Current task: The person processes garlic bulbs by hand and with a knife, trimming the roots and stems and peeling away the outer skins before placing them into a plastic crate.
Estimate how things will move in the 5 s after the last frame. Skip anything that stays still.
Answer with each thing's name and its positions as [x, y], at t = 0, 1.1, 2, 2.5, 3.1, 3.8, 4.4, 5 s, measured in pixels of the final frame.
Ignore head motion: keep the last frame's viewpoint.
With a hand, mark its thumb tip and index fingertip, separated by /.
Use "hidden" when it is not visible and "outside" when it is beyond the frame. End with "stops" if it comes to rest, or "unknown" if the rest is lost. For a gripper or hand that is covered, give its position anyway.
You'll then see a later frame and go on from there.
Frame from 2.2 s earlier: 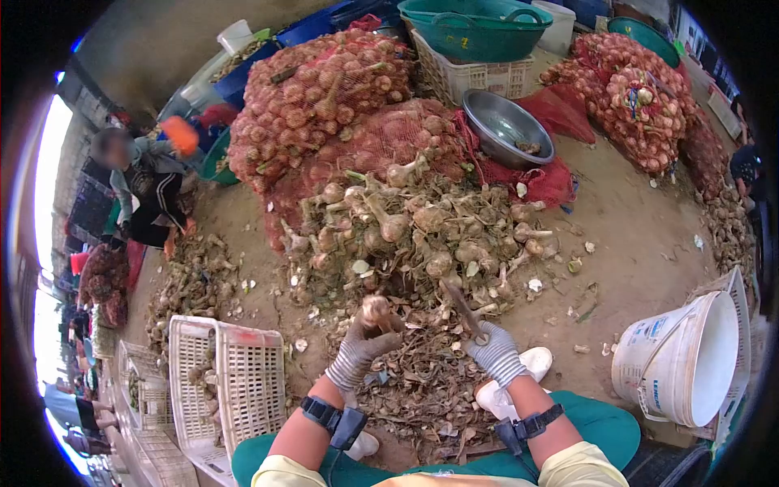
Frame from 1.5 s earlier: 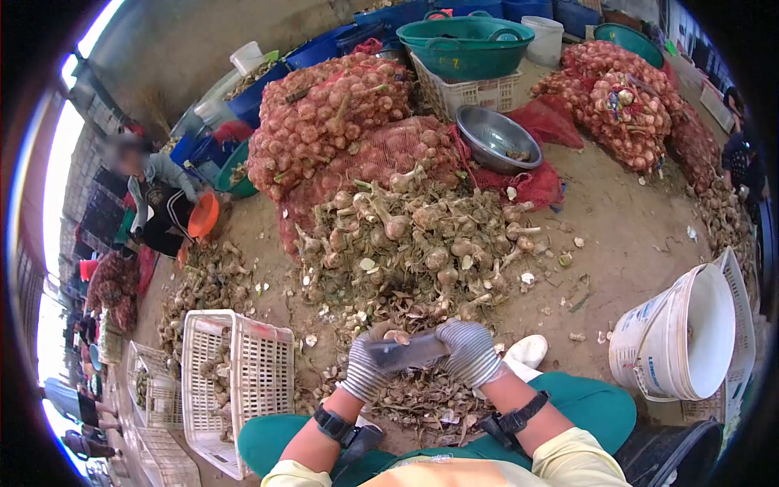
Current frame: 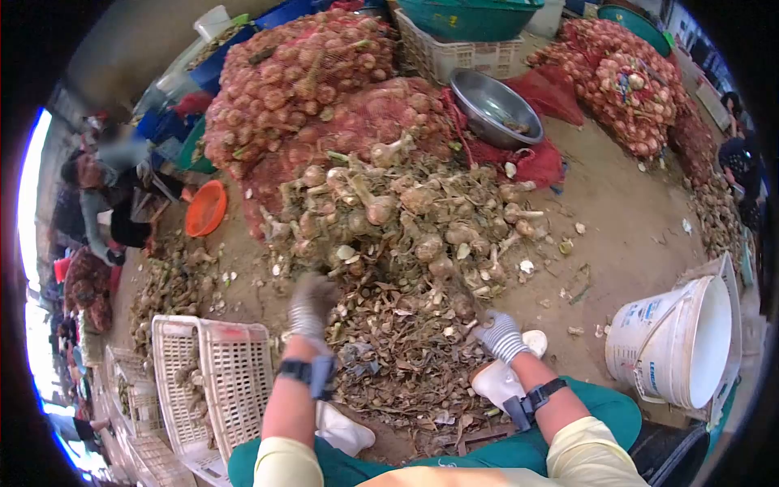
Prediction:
broad-bladed knife: [463, 302] [448, 370] [415, 351] [455, 320] [484, 303] [427, 335] [402, 406] [397, 400]
garlic bulb: hidden [435, 343] [360, 369] hidden hidden hidden hidden hidden
garlic bulb: hidden hidden hidden hidden hidden [413, 343] [395, 372] [388, 368]
left hand: [312, 280]/[315, 275] [433, 337]/[448, 339] [342, 362]/[365, 356] [171, 345]/[184, 327] [390, 319]/[388, 301] [405, 356]/[402, 321] [390, 372]/[397, 359] [393, 373]/[389, 356]
right hand: [473, 332]/[482, 322] [483, 370]/[484, 355] [417, 369]/[427, 360] [462, 349]/[468, 336] [483, 335]/[487, 331] [428, 368]/[440, 357] [444, 407]/[444, 397] [444, 398]/[440, 387]

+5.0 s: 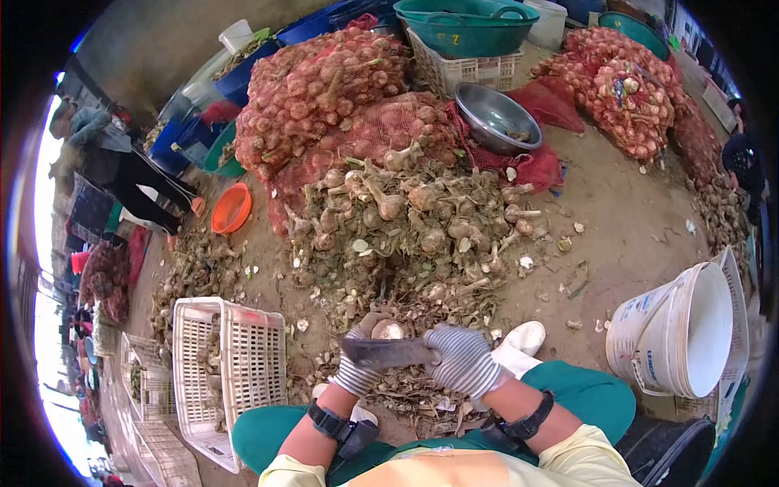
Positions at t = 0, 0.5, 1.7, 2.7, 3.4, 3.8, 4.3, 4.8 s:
broad-bladed knife: [392, 353] [445, 284] [470, 288] [500, 291] [429, 337] [410, 346] [466, 283] [399, 301]
garlic bulb: [387, 331] [408, 330] hidden hidden hidden hidden hidden hidden
garlic bulb: hidden hidden hidden [428, 285] [412, 316] [387, 322] [400, 351] [353, 324]
left hand: [392, 335]/[389, 320] [419, 338]/[400, 311] [362, 292]/[353, 284] [440, 292]/[421, 276] [396, 308]/[431, 312] [404, 345]/[403, 324] [431, 371]/[413, 334] [355, 321]/[369, 321]
right hand: [433, 354]/[430, 345] [429, 339]/[430, 325] [469, 319]/[473, 312] [501, 298]/[505, 295] [461, 330]/[457, 316] [454, 344]/[454, 337] [459, 332]/[462, 322] [415, 335]/[420, 325]

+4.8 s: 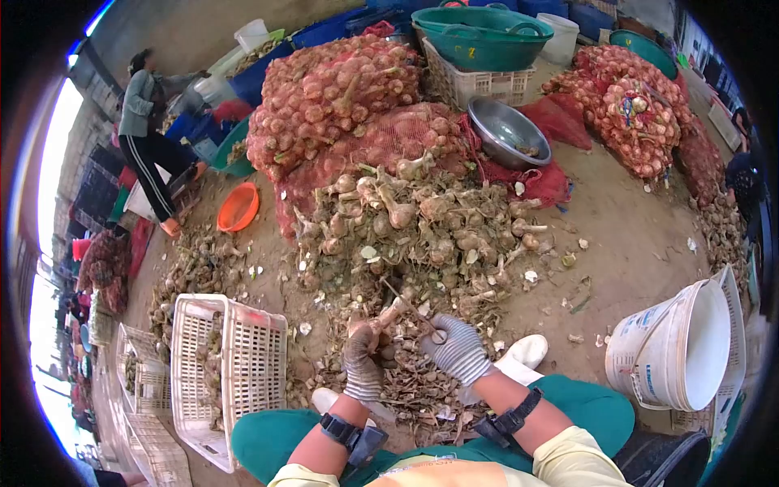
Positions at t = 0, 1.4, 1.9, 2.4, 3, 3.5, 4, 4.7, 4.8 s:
broad-bladed knife: [410, 308] [414, 356] [378, 364] [463, 285] [406, 320] [455, 291] [460, 284] [423, 308] [416, 337]
garlic bulb: hidden [367, 301] [378, 333] [395, 346] [357, 325] hidden hidden hidden hidden
left hand: [367, 326]/[380, 327] [386, 310]/[384, 298] [358, 322]/[389, 320] [422, 355]/[397, 325] [374, 321]/[360, 312] [211, 325]/[216, 317] [383, 323]/[372, 312] [420, 350]/[401, 308] [417, 357]/[407, 321]
right hand: [425, 342]/[429, 333] [412, 351]/[407, 343] [422, 351]/[420, 341] [455, 330]/[460, 317] [409, 340]/[417, 329] [475, 304]/[479, 296] [464, 306]/[468, 301] [429, 344]/[431, 334] [437, 353]/[440, 341]

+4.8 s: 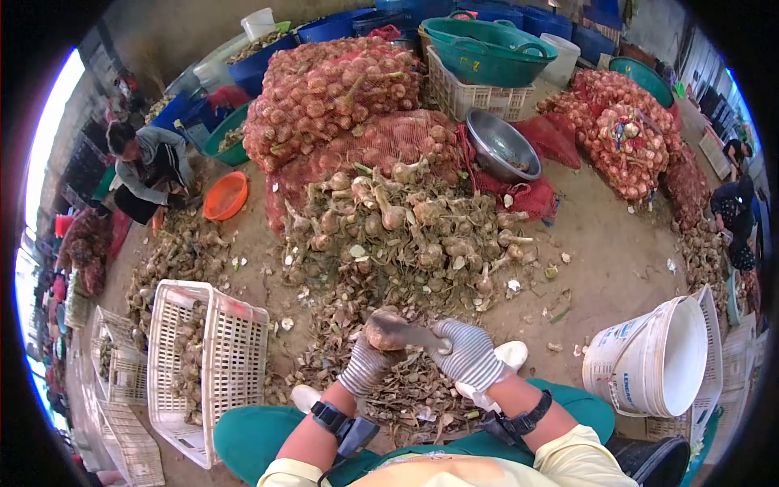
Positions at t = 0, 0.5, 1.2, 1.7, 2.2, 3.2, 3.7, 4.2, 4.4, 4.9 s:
broad-bladed knife: [411, 334] [404, 359] [406, 294] [475, 289] [479, 272] [379, 374] [405, 346] [439, 303] [422, 310] [399, 324]
garlic bulb: [386, 329] [387, 341] [350, 327] hidden hidden hidden hidden hidden hidden hidden
garlic bulb: hidden hidden hidden hidden hidden [378, 345] [372, 354] [397, 349] [376, 343] [346, 327]
left hand: [409, 354]/[400, 319] [385, 350]/[400, 344] [368, 325]/[350, 311] [247, 289]/[257, 294] [274, 313]/[274, 313] [364, 334]/[389, 339] [352, 340]/[371, 339] [402, 358]/[389, 327] [402, 352]/[371, 320] [354, 321]/[346, 317]
right hand: [431, 350]/[434, 339] [445, 352]/[444, 342] [416, 331]/[422, 327] [466, 315]/[474, 311] [469, 291]/[480, 290] [420, 372]/[419, 362] [433, 358]/[432, 354] [425, 354]/[426, 340] [411, 360]/[411, 346] [415, 348]/[417, 342]

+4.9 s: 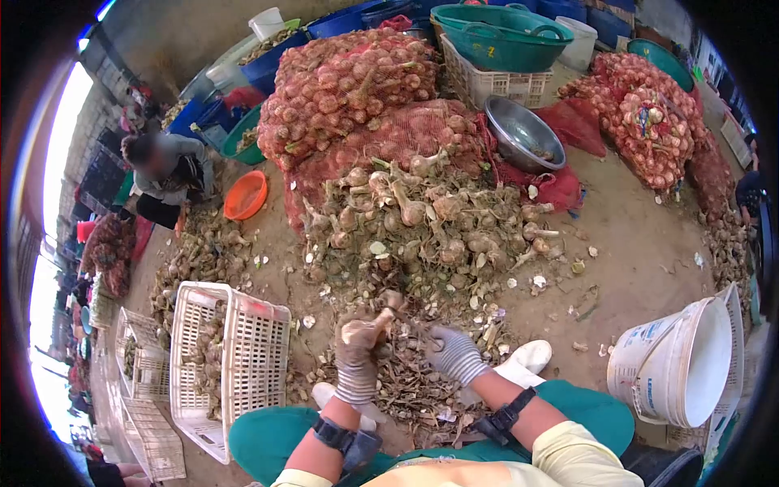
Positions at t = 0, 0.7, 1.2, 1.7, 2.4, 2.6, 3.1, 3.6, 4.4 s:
broad-bladed knife: [416, 326] [451, 328] [455, 310] [409, 342] [408, 358] [408, 364] [409, 387] [454, 311] [440, 327]
garlic bulb: hidden hidden [383, 282] [407, 313] [394, 367] [376, 343] [389, 343] [434, 356] [399, 347]
left hand: [366, 327]/[358, 322] [365, 266]/[359, 249] [393, 291]/[379, 269] [392, 304]/[423, 305] [394, 352]/[399, 343] [385, 349]/[392, 335] [380, 348]/[399, 343] [435, 366]/[427, 351] [409, 361]/[410, 349]
right hand: [432, 352]/[434, 345] [451, 357]/[460, 347] [454, 337]/[460, 331] [446, 343]/[448, 333] [468, 341]/[471, 337] [446, 371]/[444, 362] [455, 376]/[448, 367] [447, 355]/[450, 336] [462, 346]/[464, 339]

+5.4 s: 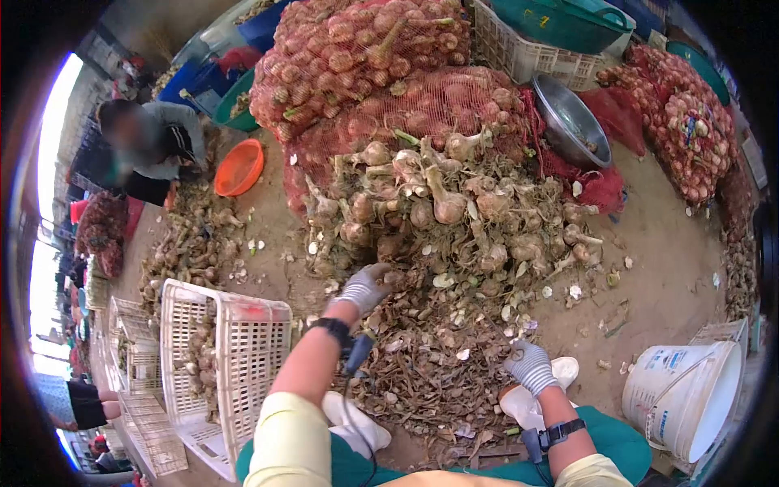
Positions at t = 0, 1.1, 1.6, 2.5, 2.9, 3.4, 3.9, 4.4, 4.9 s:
broad-bladed knife: [509, 341] [519, 367] [511, 401] [462, 452] [442, 470] [532, 375] [509, 402] [444, 437] [529, 342]
garlic bulb: [393, 279] [479, 389] [448, 441] [441, 462] [430, 421] [456, 433] [450, 430] [457, 400] hidden
left hand: [390, 289]/[384, 267] [492, 420]/[487, 376] [465, 462]/[470, 438] [452, 468]/[459, 443] [426, 426]/[441, 414] [471, 457]/[459, 412] [462, 442]/[465, 422] [460, 432]/[467, 411] [209, 353]/[198, 341]
right hand: [506, 363]/[514, 349] [491, 416]/[497, 389] [488, 440]/[499, 429] [526, 393]/[526, 386] [498, 462]/[496, 456] [511, 419]/[517, 392] [501, 425]/[507, 410] [494, 435]/[494, 424] [531, 366]/[531, 352]

